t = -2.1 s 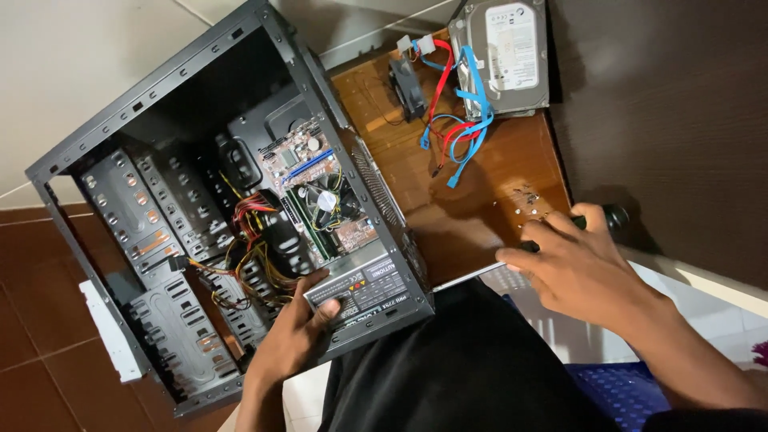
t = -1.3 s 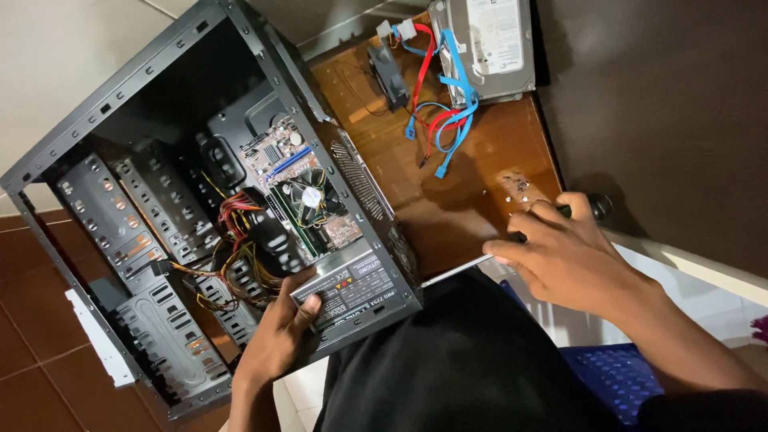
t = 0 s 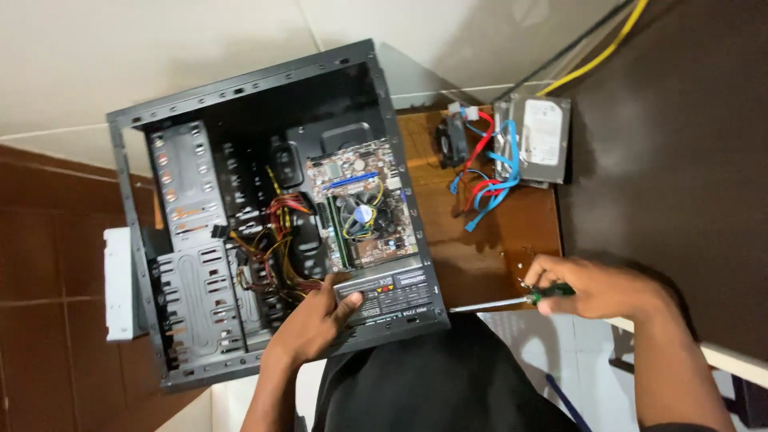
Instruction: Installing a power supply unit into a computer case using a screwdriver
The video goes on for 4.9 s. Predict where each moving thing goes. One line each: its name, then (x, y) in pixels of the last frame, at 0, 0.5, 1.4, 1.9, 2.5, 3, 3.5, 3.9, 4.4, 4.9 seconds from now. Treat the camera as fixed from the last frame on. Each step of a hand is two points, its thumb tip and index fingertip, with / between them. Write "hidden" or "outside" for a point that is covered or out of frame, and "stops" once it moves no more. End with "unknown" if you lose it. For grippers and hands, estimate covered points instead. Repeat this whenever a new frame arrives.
left hand: (361, 292)/(350, 279) (378, 347)/(351, 279) (378, 345)/(352, 282) (381, 344)/(354, 281) (382, 345)/(354, 279) (384, 340)/(351, 274) stops
right hand: (538, 307)/(533, 291) (542, 306)/(535, 294) (543, 289)/(529, 283) (557, 313)/(555, 284) (542, 298)/(540, 285) (563, 303)/(550, 285) (542, 316)/(539, 289) (555, 311)/(536, 272) (547, 295)/(538, 288) (551, 311)/(546, 287)

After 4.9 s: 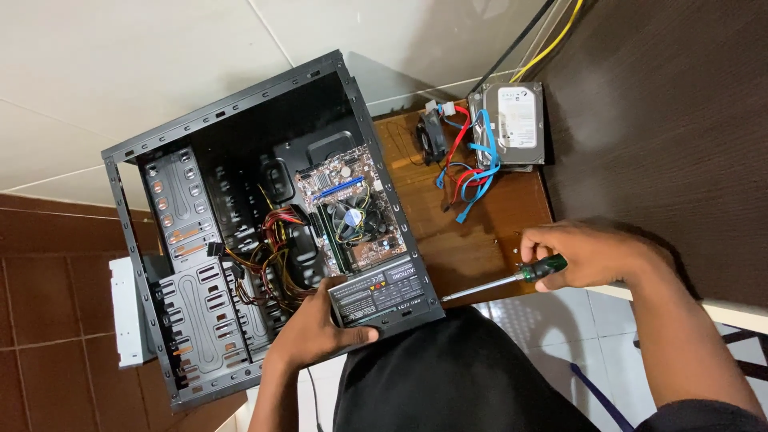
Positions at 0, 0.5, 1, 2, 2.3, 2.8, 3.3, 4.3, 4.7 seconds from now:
right hand: (542, 289)/(534, 266) (531, 273)/(538, 273) (545, 286)/(528, 260) (542, 288)/(510, 256) (534, 279)/(518, 262) (554, 299)/(507, 250) (547, 286)/(506, 249) (539, 287)/(523, 257) (540, 271)/(523, 260)

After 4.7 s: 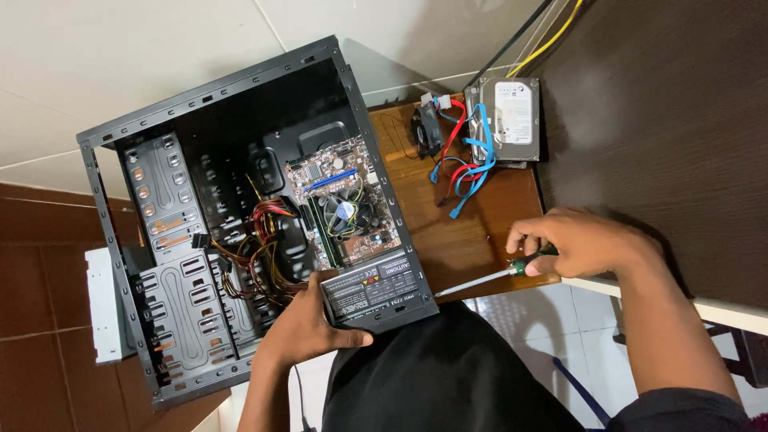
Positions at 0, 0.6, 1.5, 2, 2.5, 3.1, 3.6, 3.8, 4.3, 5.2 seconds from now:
right hand: (533, 268)/(516, 256) (538, 290)/(507, 250) (519, 267)/(511, 263) (528, 280)/(502, 258) (529, 277)/(507, 262) (540, 292)/(504, 248) (528, 270)/(509, 250) (525, 263)/(509, 256) (537, 280)/(508, 245) (537, 291)/(503, 243)

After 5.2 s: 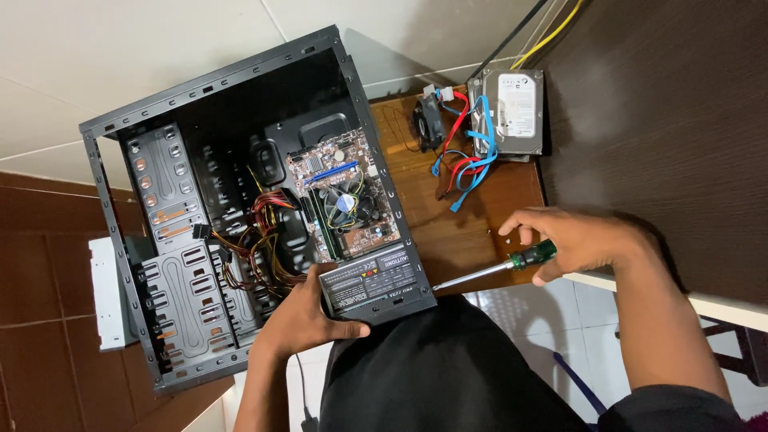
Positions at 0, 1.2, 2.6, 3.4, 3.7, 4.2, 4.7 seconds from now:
right hand: (537, 285)/(504, 236) (541, 284)/(498, 214) (532, 269)/(502, 228) (537, 283)/(502, 231) (534, 281)/(503, 234) (524, 258)/(508, 237) (537, 280)/(501, 222)

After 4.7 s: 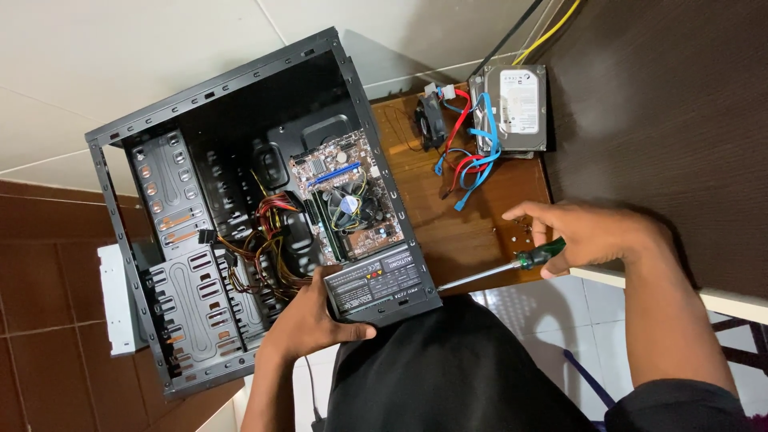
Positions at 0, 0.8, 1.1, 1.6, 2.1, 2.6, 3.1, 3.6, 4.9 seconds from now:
right hand: (544, 278)/(506, 219) (527, 255)/(516, 238) (549, 279)/(516, 232) (545, 266)/(524, 240) (552, 290)/(521, 240) (545, 266)/(521, 236) (533, 253)/(519, 246) (539, 266)/(512, 236) (540, 274)/(511, 241)

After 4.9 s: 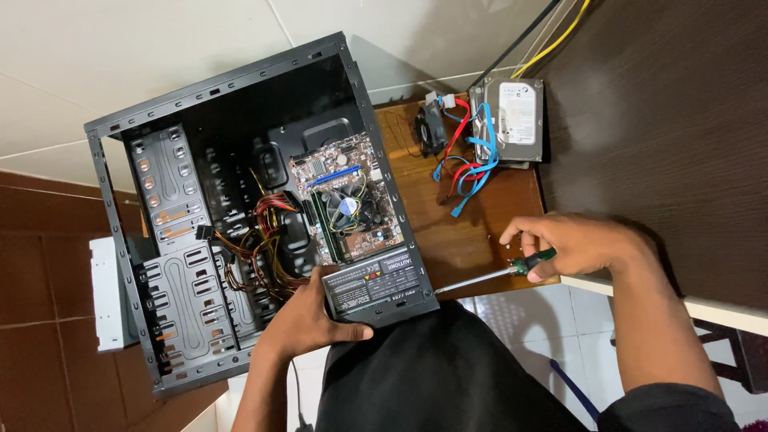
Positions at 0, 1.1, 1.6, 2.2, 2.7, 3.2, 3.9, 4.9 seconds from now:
right hand: (534, 281)/(506, 248) (538, 288)/(503, 244) (530, 272)/(509, 249) (541, 285)/(497, 232) (537, 277)/(509, 238) (529, 264)/(511, 246) (534, 275)/(514, 242) (514, 243)/(541, 268)

